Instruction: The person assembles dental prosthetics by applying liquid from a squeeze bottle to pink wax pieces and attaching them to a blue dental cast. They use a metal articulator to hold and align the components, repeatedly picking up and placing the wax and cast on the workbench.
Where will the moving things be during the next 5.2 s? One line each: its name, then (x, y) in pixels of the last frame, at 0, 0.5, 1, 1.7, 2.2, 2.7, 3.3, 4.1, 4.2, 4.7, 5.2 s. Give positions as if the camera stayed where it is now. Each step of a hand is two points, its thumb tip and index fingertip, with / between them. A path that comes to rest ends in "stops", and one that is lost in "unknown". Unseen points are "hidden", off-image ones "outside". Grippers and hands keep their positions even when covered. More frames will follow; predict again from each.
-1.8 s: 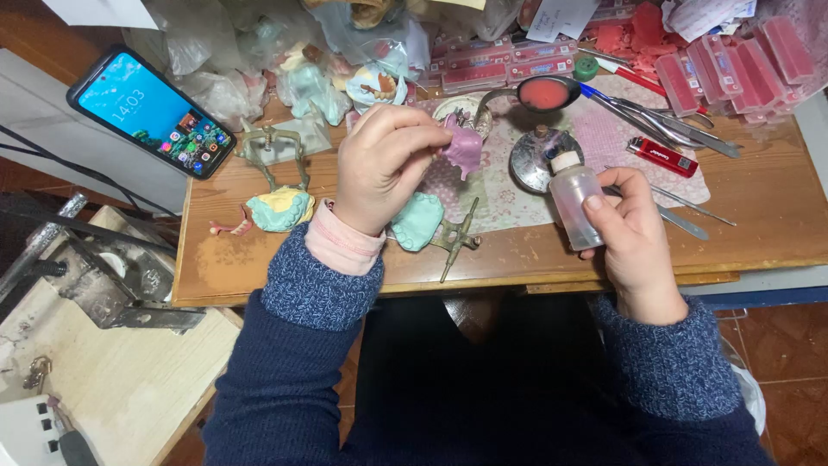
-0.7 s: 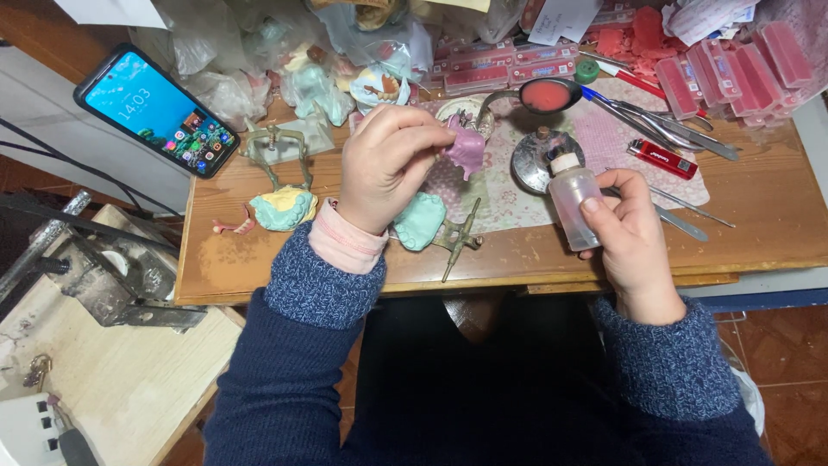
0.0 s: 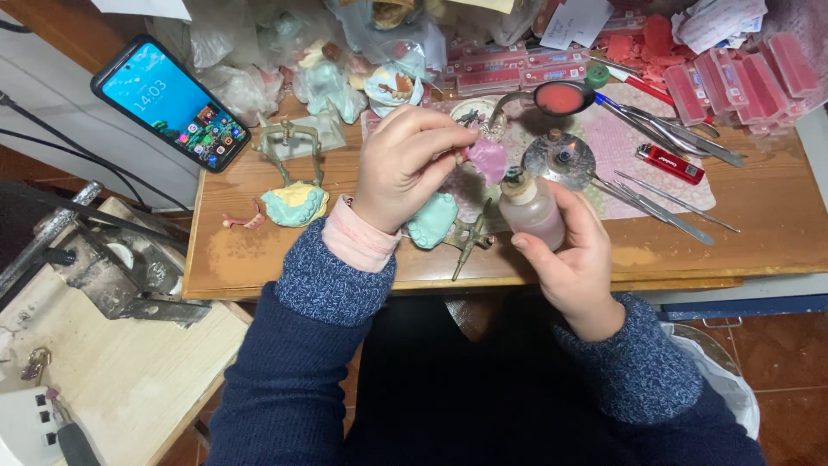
translucent plastic squeeze bottle: (530, 211) (531, 216) (538, 212) (590, 206) (589, 206) (589, 207) (589, 207) (590, 208) (590, 207) (578, 206) (583, 202)
pink wax denture plate: (486, 158) (484, 159) (484, 168) (483, 163) (485, 163) (483, 163) (483, 162) (484, 164) (484, 163) (467, 168) (462, 168)
left hand: (457, 156)/(469, 135) (452, 157)/(464, 135) (455, 167)/(467, 144) (455, 159)/(467, 142) (457, 158)/(470, 142) (458, 159)/(469, 140) (457, 158)/(468, 139) (457, 157)/(469, 140) (458, 157)/(470, 139) (447, 162)/(458, 144) (445, 162)/(451, 141)
right hand: (514, 236)/(538, 183) (518, 235)/(540, 191) (523, 228)/(544, 190) (607, 198)/(599, 184) (615, 193)/(606, 190) (615, 194)/(607, 188) (614, 193)/(605, 188) (616, 193)/(606, 188) (618, 193)/(608, 188) (603, 196)/(594, 199) (606, 195)/(598, 200)

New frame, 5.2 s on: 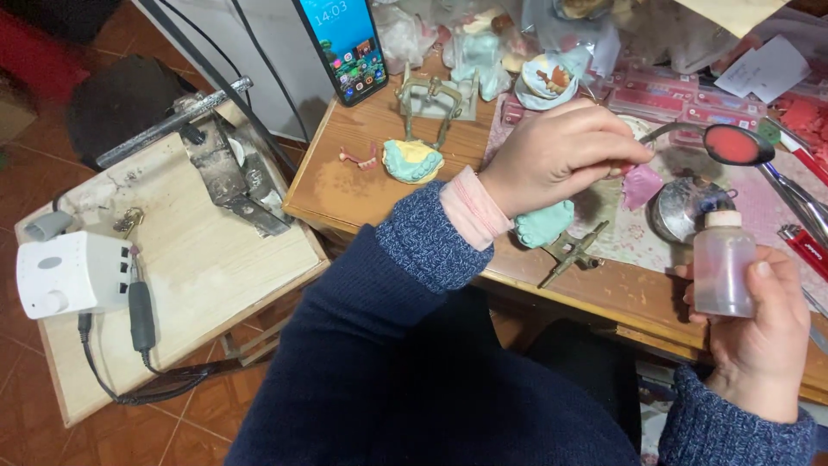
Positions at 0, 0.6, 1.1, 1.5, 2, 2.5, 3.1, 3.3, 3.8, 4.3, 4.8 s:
translucent plastic squeeze bottle: (723, 265) (722, 266) (678, 273) (657, 253) (657, 267) (682, 253) (711, 265) (728, 272) stops
pink wax denture plate: (639, 184) (639, 184) (651, 186) (656, 188) (657, 187) (657, 195) (655, 191) (655, 192) (659, 194) (657, 193) (617, 163)
left hand: (619, 172)/(646, 152) (620, 170)/(647, 151) (621, 172)/(655, 156) (626, 172)/(656, 157) (618, 173)/(659, 153) (621, 181)/(659, 164) (625, 176)/(661, 158) (621, 175)/(661, 163) (628, 174)/(661, 163) (629, 173)/(661, 162) (608, 155)/(635, 129)
right hand: (758, 267)/(739, 269) (757, 267)/(741, 267) (664, 295)/(718, 246) (624, 273)/(674, 230) (629, 282)/(677, 243) (654, 264)/(703, 230) (695, 275)/(723, 243) (752, 269)/(756, 261) (766, 273)/(761, 266) stops

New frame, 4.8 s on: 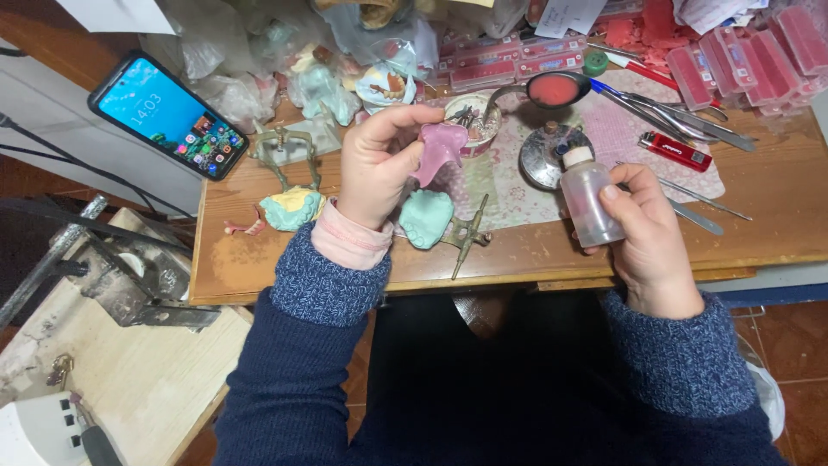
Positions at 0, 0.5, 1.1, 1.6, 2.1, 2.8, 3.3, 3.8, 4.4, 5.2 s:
translucent plastic squeeze bottle: (590, 199) (590, 200) (590, 201) (586, 202) (510, 225) (513, 218) (520, 221) (518, 222) (537, 212) (582, 200)
pink wax denture plate: (440, 149) (436, 159) (449, 162) (463, 171) (467, 174) (470, 181) (469, 179) (465, 182) (457, 171) (465, 149)
left hand: (431, 144)/(437, 114) (434, 146)/(442, 122) (432, 155)/(447, 128) (444, 162)/(461, 135) (449, 161)/(462, 137) (452, 169)/(463, 145) (451, 169)/(463, 145) (445, 170)/(460, 147) (439, 159)/(450, 137) (446, 153)/(444, 128)
right hand: (610, 187)/(608, 179) (609, 190)/(608, 179) (608, 191)/(610, 180) (599, 200)/(605, 176) (498, 256)/(516, 197) (500, 242)/(520, 191) (509, 246)/(524, 194) (510, 245)/(526, 196) (528, 238)/(543, 187) (603, 188)/(600, 178)

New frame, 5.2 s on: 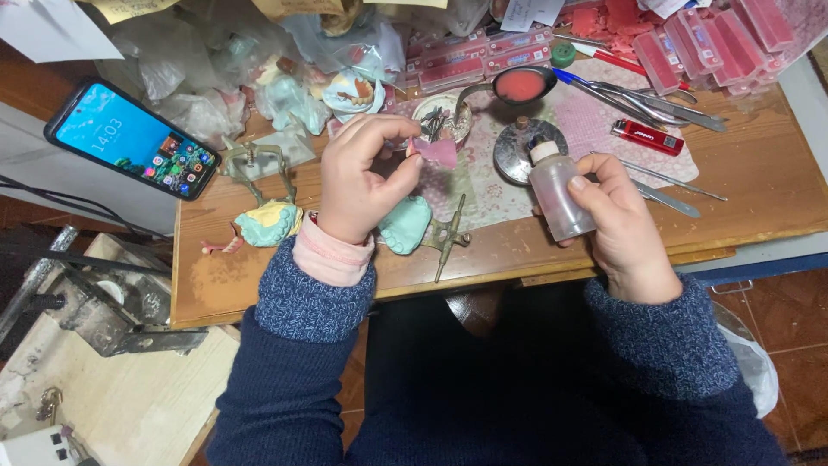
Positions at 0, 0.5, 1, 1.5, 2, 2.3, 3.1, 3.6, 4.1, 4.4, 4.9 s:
translucent plastic squeeze bottle: (559, 193) (558, 194) (552, 198) (502, 215) (507, 218) (513, 212) (510, 212) (509, 214) (505, 219) (543, 202) (558, 193)
pink wax denture plate: (435, 151) (440, 150) (448, 157) (451, 164) (452, 162) (451, 163) (449, 177) (448, 186) (446, 188) (440, 180) (427, 174)
left hand: (417, 156)/(411, 132) (420, 156)/(413, 130) (425, 163)/(418, 142) (431, 173)/(424, 149) (431, 174)/(422, 147) (429, 174)/(424, 149) (427, 180)/(430, 157) (423, 184)/(431, 165) (424, 189)/(429, 170) (421, 174)/(420, 155) (409, 166)/(420, 144)
right hand: (578, 179)/(575, 170) (576, 179)/(576, 170) (562, 202)/(571, 171) (496, 246)/(509, 189) (498, 245)/(511, 192) (503, 238)/(516, 185) (501, 233)/(512, 185) (505, 238)/(512, 191) (502, 239)/(506, 194) (545, 204)/(539, 176) (575, 178)/(572, 174)

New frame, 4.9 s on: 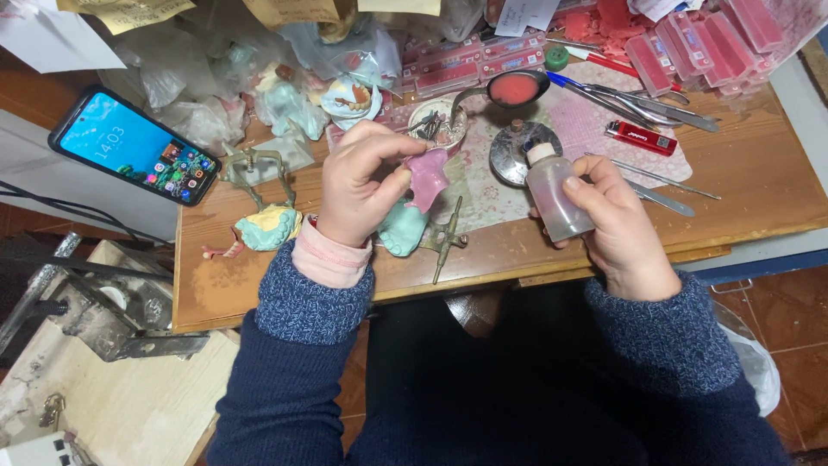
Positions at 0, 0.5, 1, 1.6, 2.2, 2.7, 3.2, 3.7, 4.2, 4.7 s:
translucent plastic squeeze bottle: (556, 194) (556, 195) (540, 207) (488, 229) (485, 226) (488, 228) (477, 229) (502, 223) (794, 137) hidden
pink wax denture plate: (426, 176) (428, 179) (427, 182) (428, 184) (426, 185) (425, 185) (426, 184) (425, 180) (413, 153) (373, 218)
left hand: (408, 169)/(419, 147) (407, 172)/(421, 148) (407, 174)/(417, 151) (408, 175)/(415, 154) (409, 174)/(415, 155) (405, 177)/(412, 156) (407, 174)/(414, 155) (411, 170)/(410, 150) (403, 153)/(402, 120) (359, 217)/(356, 198)
right hand: (573, 179)/(570, 175) (575, 180)/(571, 174) (554, 206)/(557, 177) (490, 254)/(493, 198) (483, 248)/(487, 198) (485, 248)/(490, 201) (477, 256)/(487, 202) (496, 248)/(507, 199) (752, 153)/(809, 121) unknown

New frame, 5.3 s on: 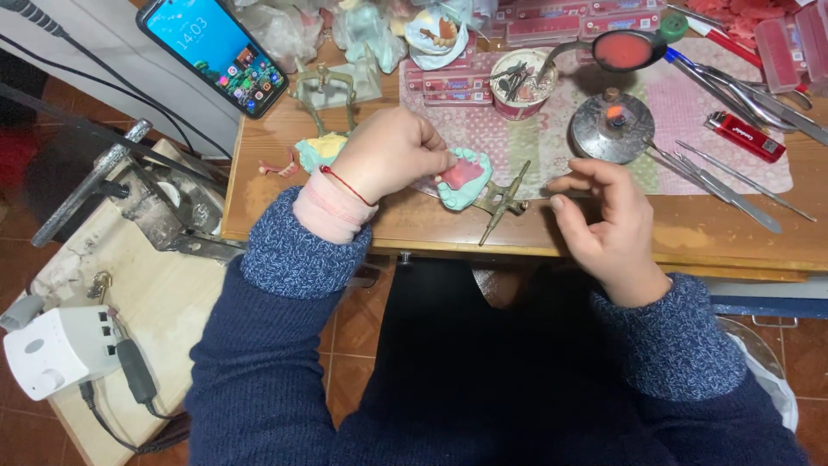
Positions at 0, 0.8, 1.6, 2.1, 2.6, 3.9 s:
pink wax denture plate: (461, 172) (460, 171) (473, 197) (487, 224) (485, 236) (492, 242)
blue dental cast on metal articulator arm: (474, 183) (473, 184) (494, 200) (501, 218) (498, 222) (506, 220)
left hand: (449, 161)/(440, 161) (448, 164)/(436, 163) (469, 201)/(475, 185) (480, 218)/(478, 187) (476, 228)/(473, 197) (495, 236)/(481, 203)
right hand: (558, 197)/(579, 166) (505, 222)/(524, 198) (563, 205)/(564, 185) (506, 231)/(520, 168) (497, 228)/(503, 187) (516, 223)/(515, 193)

